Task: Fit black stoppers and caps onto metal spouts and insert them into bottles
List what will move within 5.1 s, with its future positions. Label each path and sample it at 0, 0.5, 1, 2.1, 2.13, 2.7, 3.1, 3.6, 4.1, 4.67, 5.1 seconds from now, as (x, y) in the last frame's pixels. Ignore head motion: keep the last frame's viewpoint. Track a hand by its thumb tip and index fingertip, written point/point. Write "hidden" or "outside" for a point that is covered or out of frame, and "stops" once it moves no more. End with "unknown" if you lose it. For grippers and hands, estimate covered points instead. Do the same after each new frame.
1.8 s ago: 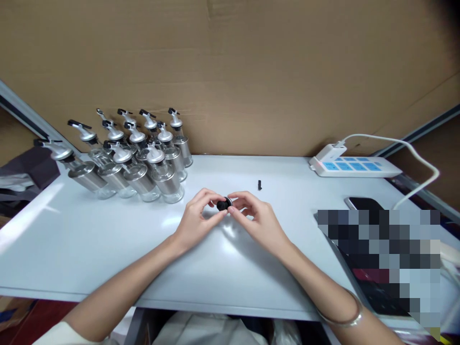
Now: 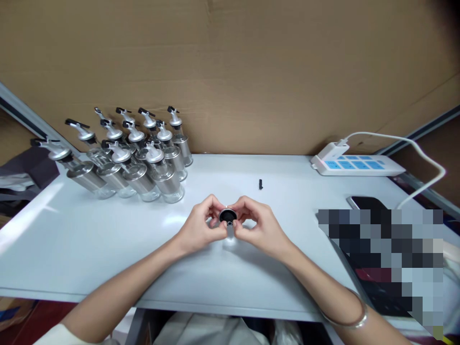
metal pour spout with black stopper: (228, 216) (231, 205) (231, 204) (236, 215) (236, 215) (236, 215) (238, 213) (240, 217) (243, 218) (242, 216) (241, 215)
small black spout cap: (260, 184) (260, 184) (260, 184) (258, 189) (257, 189) (251, 199) (255, 209) (249, 209) (250, 208) (247, 205) (245, 202)
left hand: (228, 226)/(220, 216) (225, 220)/(235, 205) (228, 217)/(232, 204) (233, 228)/(239, 215) (234, 228)/(239, 215) (235, 227)/(241, 217) (233, 225)/(244, 217) (235, 230)/(247, 220) (235, 230)/(251, 221) (237, 231)/(249, 220) (235, 228)/(247, 216)
right hand: (233, 225)/(229, 217) (230, 220)/(238, 208) (230, 219)/(238, 209) (260, 195)/(255, 197) (259, 195)/(254, 196) (250, 190)/(257, 198) (245, 195)/(255, 200) (242, 200)/(240, 204) (243, 202)/(241, 204) (244, 199)/(239, 199) (243, 200)/(238, 199)

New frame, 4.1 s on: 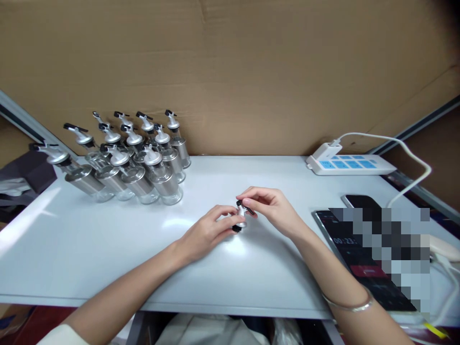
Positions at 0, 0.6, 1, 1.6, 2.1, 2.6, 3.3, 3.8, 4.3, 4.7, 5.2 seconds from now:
metal pour spout with black stopper: (240, 218) (240, 216) (238, 215) (231, 210) (230, 209) (230, 208) (230, 202) (238, 195) (237, 195) (248, 190) (266, 187)
small black spout cap: (247, 208) (244, 205) (242, 202) (231, 192) (231, 194) (232, 192) (232, 189) (242, 183) (244, 184) (257, 177) (290, 175)
glass bottle with steel sleeve: (114, 180) (114, 180) (114, 180) (114, 180) (114, 180) (114, 180) (114, 180) (114, 180) (104, 180) (142, 207) (230, 213)
left hand: (233, 230)/(248, 220) (235, 231)/(246, 219) (233, 228)/(244, 216) (228, 223)/(233, 209) (227, 221)/(231, 210) (226, 219)/(231, 208) (227, 219)/(235, 200) (95, 162)/(62, 149) (93, 166)/(76, 160) (112, 190)/(93, 178) (236, 207)/(227, 192)
right hand: (240, 202)/(238, 204) (241, 199)/(237, 199) (240, 200)/(235, 200) (234, 218)/(230, 193) (235, 215)/(228, 199) (233, 216)/(225, 212) (232, 211)/(226, 205) (240, 200)/(232, 198) (241, 200)/(232, 198) (250, 193)/(243, 194) (268, 194)/(252, 180)

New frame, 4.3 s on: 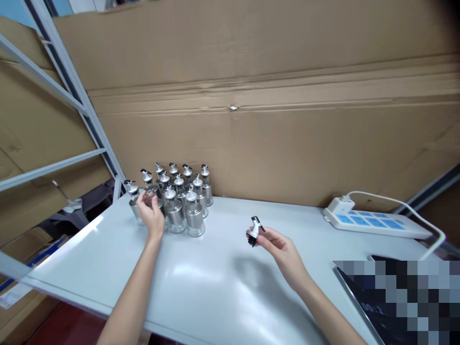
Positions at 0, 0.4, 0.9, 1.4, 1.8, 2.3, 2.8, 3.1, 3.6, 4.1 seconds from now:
metal pour spout with black stopper: (254, 232) (262, 228) (273, 227) (252, 221) (252, 225) (255, 227) (256, 232) (257, 241) (255, 241) (255, 244)
small black spout cap: (257, 221) (266, 217) (281, 217) (256, 207) (255, 210) (257, 213) (257, 218) (259, 230) (257, 232) (259, 236)
glass bottle with steel sleeve: (153, 207) (181, 230) (248, 251) (247, 254) (248, 255) (248, 256) (248, 259) (248, 260) (250, 263) (251, 264)
left hand: (153, 196)/(145, 191) (174, 213)/(164, 204) (253, 241)/(246, 228) (262, 243)/(263, 237) (248, 215)/(262, 240) (256, 217)/(261, 231) (257, 225)/(261, 242) (256, 234)/(260, 242) (256, 225)/(260, 243) (254, 225)/(267, 237)
right hand: (256, 235)/(249, 234) (263, 230)/(258, 233) (276, 232)/(265, 221) (265, 226)/(245, 218) (261, 225)/(245, 223) (258, 226)/(245, 225) (261, 229)/(243, 225) (261, 236)/(244, 228) (260, 235)/(244, 229) (260, 239)/(246, 231)

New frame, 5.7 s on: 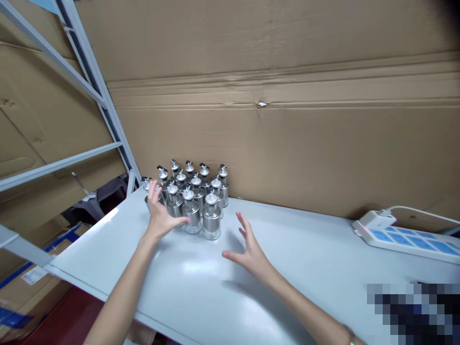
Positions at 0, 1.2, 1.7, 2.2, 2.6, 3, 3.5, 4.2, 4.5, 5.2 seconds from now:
glass bottle with steel sleeve: (211, 220) (211, 220) (211, 220) (211, 220) (213, 217) (212, 215) (233, 248) (271, 289) (277, 306) (273, 301)
metal pour spout with black flip cap: (211, 197) (211, 197) (211, 197) (211, 197) (213, 195) (214, 194) (238, 222) (285, 261) (295, 277) (295, 271)

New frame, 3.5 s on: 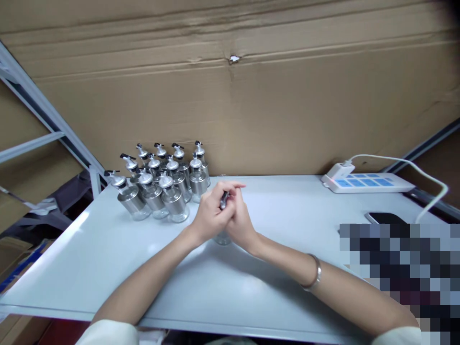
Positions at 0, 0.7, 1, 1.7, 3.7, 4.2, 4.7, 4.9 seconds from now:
glass bottle with steel sleeve: (224, 226) (267, 255) (275, 268) (269, 263) hidden (267, 255) (269, 246) (249, 236)
metal pour spout with black flip cap: (225, 199) (271, 225) (282, 237) (281, 232) (279, 222) (294, 235) (327, 216) (307, 190)
left hand: (230, 200)/(235, 197) (286, 280)/(280, 238) (278, 293)/(289, 271) (272, 285)/(288, 274) unknown
right hand: (218, 206)/(221, 196) (259, 238)/(266, 237) (299, 291)/(289, 269) (313, 291)/(290, 247) (275, 239)/(285, 237) (289, 228)/(299, 240) (309, 220)/(344, 215) (300, 198)/(325, 180)

